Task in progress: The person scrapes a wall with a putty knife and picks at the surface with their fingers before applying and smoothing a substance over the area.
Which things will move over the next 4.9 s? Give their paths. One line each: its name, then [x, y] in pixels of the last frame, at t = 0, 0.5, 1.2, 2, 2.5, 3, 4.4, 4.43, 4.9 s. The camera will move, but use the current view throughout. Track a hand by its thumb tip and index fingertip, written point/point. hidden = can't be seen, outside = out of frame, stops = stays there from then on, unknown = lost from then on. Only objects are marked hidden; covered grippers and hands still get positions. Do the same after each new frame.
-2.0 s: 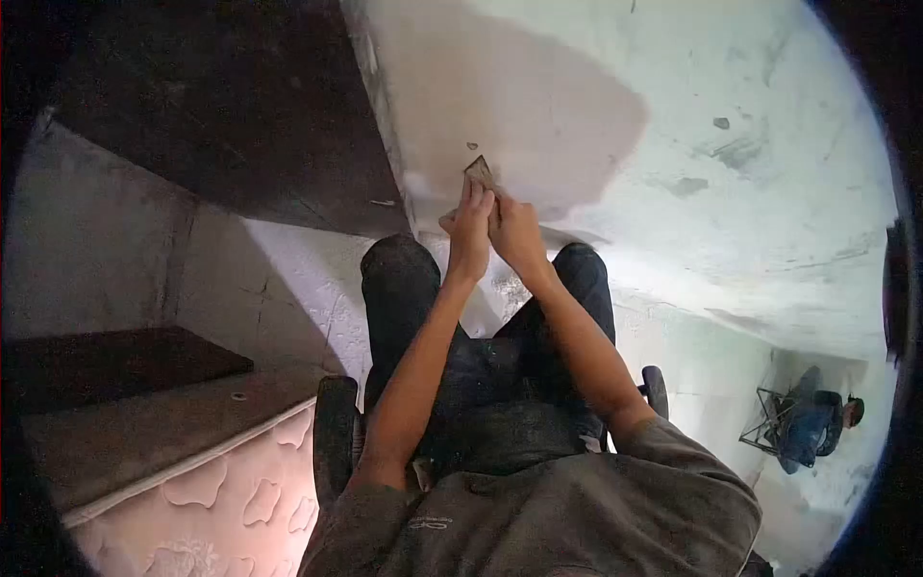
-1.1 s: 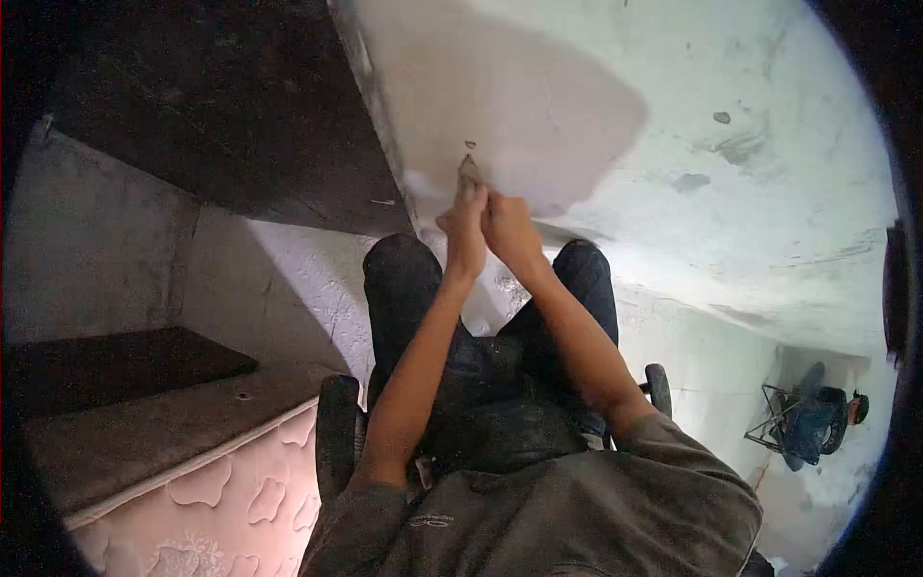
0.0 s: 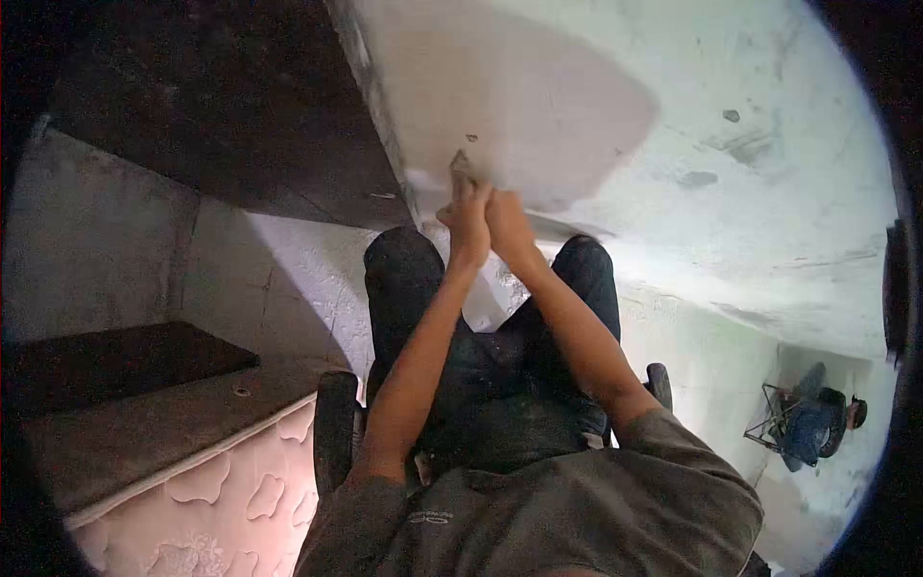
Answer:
left hand: [481, 191]/[473, 169] [470, 182]/[465, 165] [478, 189]/[471, 171] [474, 179]/[468, 161] [485, 180]/[476, 161] [478, 182]/[460, 154] [464, 175]/[471, 164] [468, 176]/[473, 164] [480, 174]/[476, 160]

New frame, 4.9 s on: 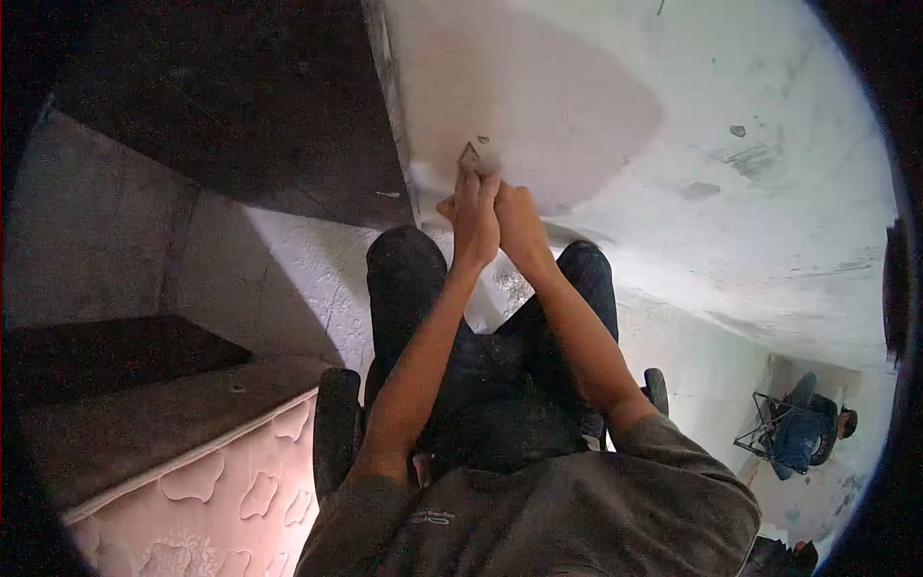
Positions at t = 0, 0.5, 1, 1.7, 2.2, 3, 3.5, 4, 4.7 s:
putty knife with wooden handle: [480, 172] [473, 176] [534, 209] [537, 255] [533, 260] [529, 260] stops
left hand: [489, 177]/[484, 163] [471, 177]/[475, 162] [464, 193]/[467, 193] [508, 215]/[500, 222] [480, 186]/[463, 193] [475, 172]/[462, 175] stops
right hand: [483, 195]/[484, 187] [478, 195]/[480, 189] [524, 215]/[527, 230] [540, 281]/[542, 274] [538, 274]/[539, 273] [533, 277]/[536, 275] stops

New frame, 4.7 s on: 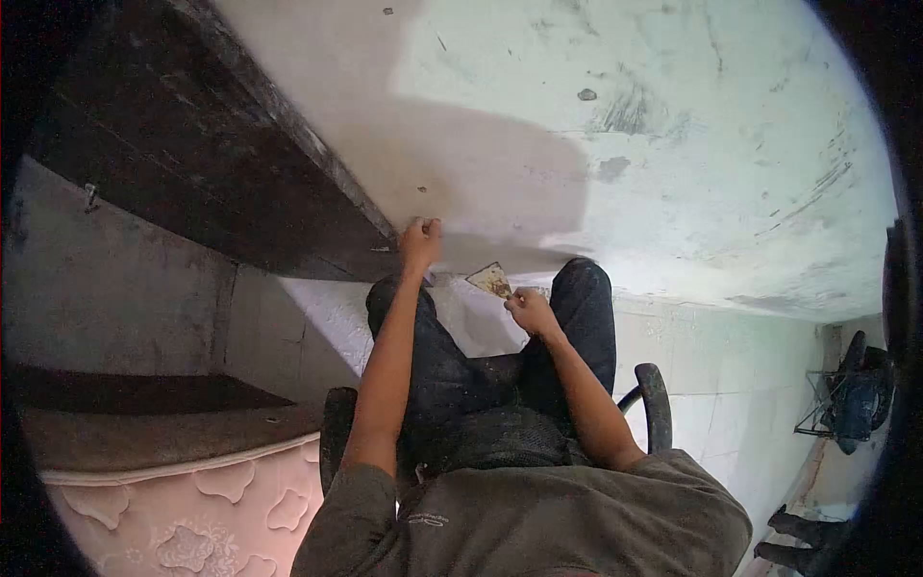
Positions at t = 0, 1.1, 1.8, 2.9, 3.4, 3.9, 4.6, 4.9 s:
putty knife with wooden handle: [500, 288] [500, 289] [500, 290] [507, 269] stops
left hand: [439, 219]/[431, 229] [449, 220]/[445, 229] [463, 235]/[454, 237] [475, 253]/[472, 264] stops
right hand: [506, 301]/[515, 303] [506, 303]/[514, 305] [506, 301]/[514, 301] [523, 285]/[529, 276] stops

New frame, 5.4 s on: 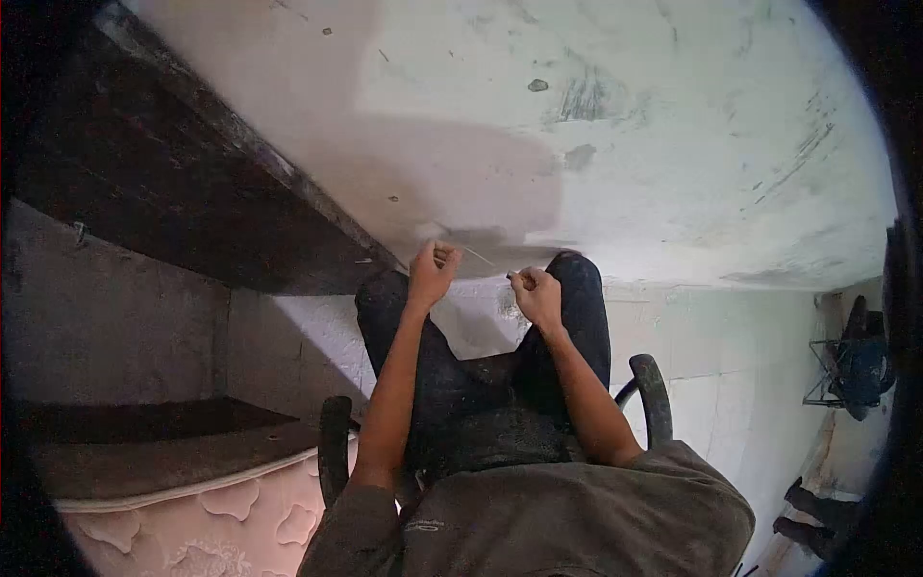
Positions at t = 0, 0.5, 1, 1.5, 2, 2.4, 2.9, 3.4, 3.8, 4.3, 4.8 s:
putty knife with wooden handle: [490, 264] [499, 264] [505, 266] [508, 270] [506, 279] [505, 280] [501, 282] [504, 277] [504, 276] [510, 272] [492, 262]
left hand: [459, 251]/[450, 253] [467, 244]/[465, 241] [474, 241]/[472, 240] [479, 242]/[474, 240] [494, 255]/[491, 251] [497, 259]/[491, 255] [491, 257]/[483, 256] [483, 268]/[472, 268] [476, 269]/[469, 264] [479, 256]/[475, 245] [468, 262]/[468, 249]
right hand: [515, 276]/[521, 277] [521, 276]/[526, 276] [525, 274]/[530, 274] [523, 281]/[536, 284] [507, 288]/[514, 292] [508, 289]/[517, 296] [505, 287]/[514, 292] [506, 283]/[515, 293] [507, 283]/[515, 292] [506, 278]/[510, 282] [499, 268]/[499, 264]

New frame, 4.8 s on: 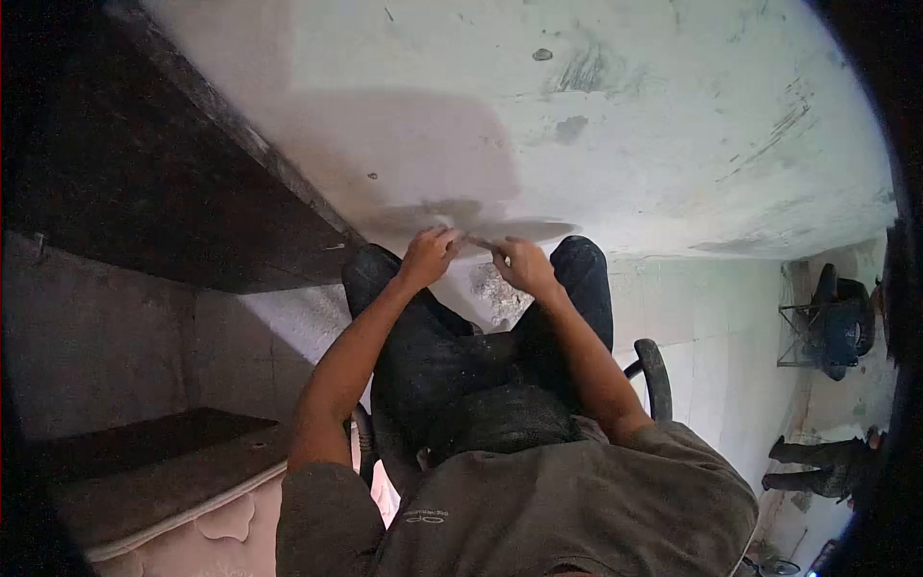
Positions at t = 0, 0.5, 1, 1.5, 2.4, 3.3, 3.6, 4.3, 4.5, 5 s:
putty knife with wooden handle: [487, 245] [469, 204] [468, 208] [471, 211] [476, 209] [487, 219] [493, 242] [503, 247] [498, 248] [496, 257]
left hand: [463, 247]/[462, 234] [437, 230]/[434, 217] [443, 233]/[442, 216] [443, 232]/[435, 223] [444, 231]/[435, 224] [439, 238]/[433, 227] [460, 245]/[424, 210] stops
right hand: [496, 251]/[495, 247] [473, 211]/[477, 209] [475, 216]/[474, 210] [479, 219]/[480, 216] [483, 214]/[478, 212] [484, 224]/[492, 222] [489, 243]/[491, 258] [498, 244]/[499, 261] [496, 247]/[499, 265] [492, 255]/[500, 273]

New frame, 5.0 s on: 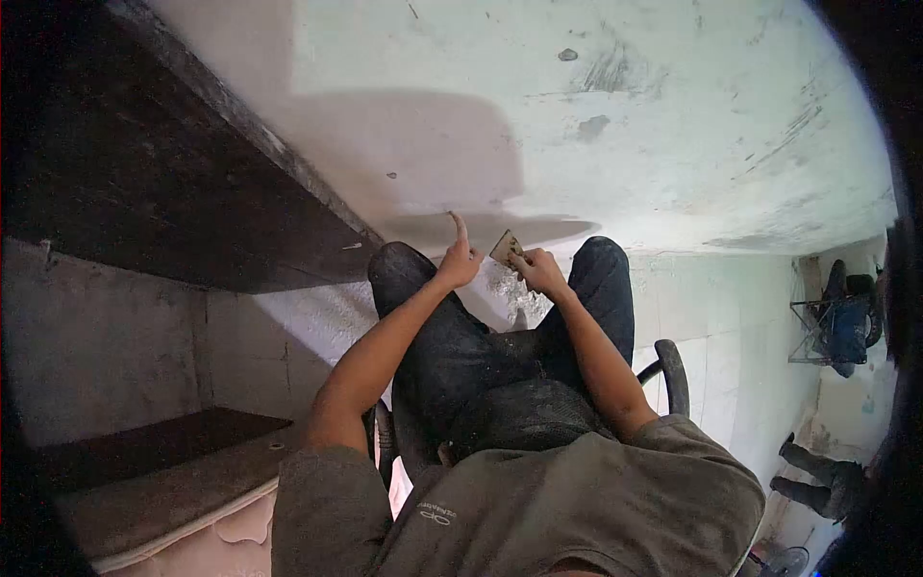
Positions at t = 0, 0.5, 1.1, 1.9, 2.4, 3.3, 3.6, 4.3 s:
left hand: [480, 251]/[448, 210] [480, 252]/[448, 210] [445, 220]/[399, 208] [446, 221]/[402, 201] [448, 221]/[402, 202] [441, 231]/[405, 208] [441, 232]/[401, 205] [441, 242]/[405, 205]
right hand: [511, 254]/[519, 272] [511, 256]/[519, 270] [509, 262]/[517, 270] [509, 264]/[517, 272] [509, 264]/[515, 270] [508, 264]/[516, 270] [510, 265]/[519, 272] [500, 262]/[502, 257]

